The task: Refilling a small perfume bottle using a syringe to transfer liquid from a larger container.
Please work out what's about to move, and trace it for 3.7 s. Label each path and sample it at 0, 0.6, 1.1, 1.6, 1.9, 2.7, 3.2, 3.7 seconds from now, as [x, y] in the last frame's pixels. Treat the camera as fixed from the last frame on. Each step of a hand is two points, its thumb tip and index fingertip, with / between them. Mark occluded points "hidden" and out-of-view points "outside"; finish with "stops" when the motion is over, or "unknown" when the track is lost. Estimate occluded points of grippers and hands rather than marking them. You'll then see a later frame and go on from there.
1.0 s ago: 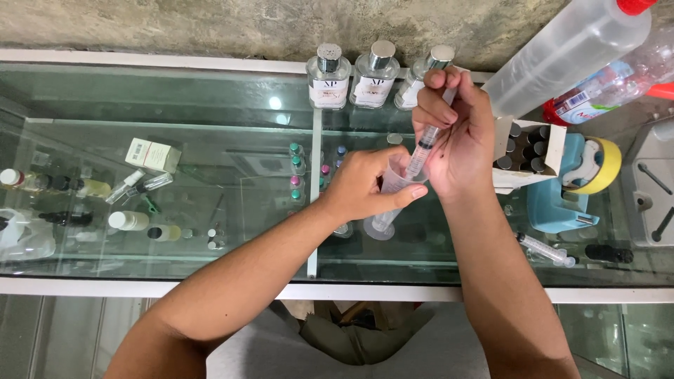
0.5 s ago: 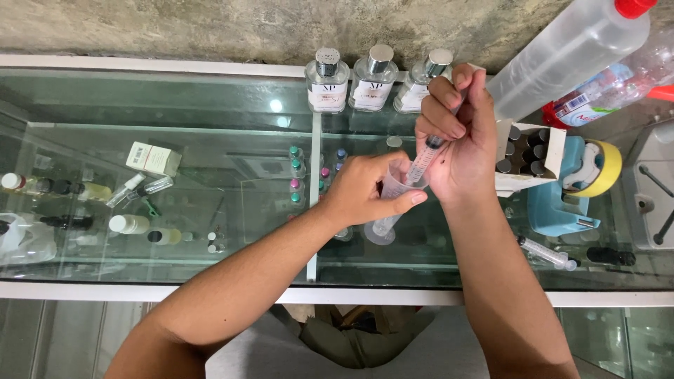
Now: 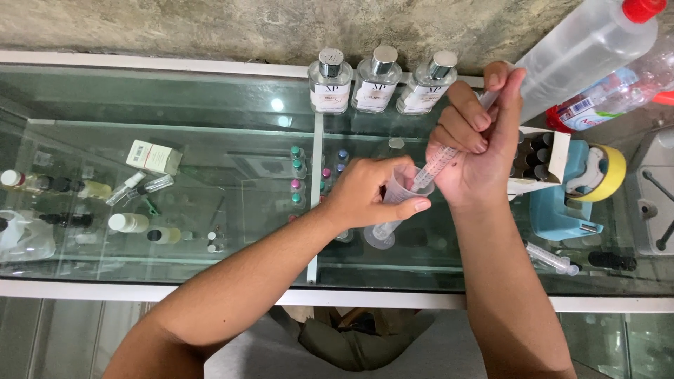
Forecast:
clear plastic syringe: [455, 142] [450, 156] [459, 151] [453, 154] [452, 153] [483, 148] outside [480, 288]
clear plastic measuring cylinder: [393, 208] [393, 210] [392, 208] [392, 208] [391, 208] [402, 177] [414, 177] [414, 177]
left hand: [425, 205]/[407, 186] [427, 209]/[408, 190] [427, 209]/[407, 188] [428, 209]/[407, 189] [427, 209]/[408, 188] [427, 190]/[409, 163] [336, 161]/[352, 182] [480, 165]/[501, 196]
right hand: [520, 78]/[494, 90] [569, 87]/[499, 141] [526, 95]/[507, 113] [492, 107]/[508, 77] [474, 109]/[508, 83] [523, 130]/[505, 109] outside [456, 340]/[466, 360]

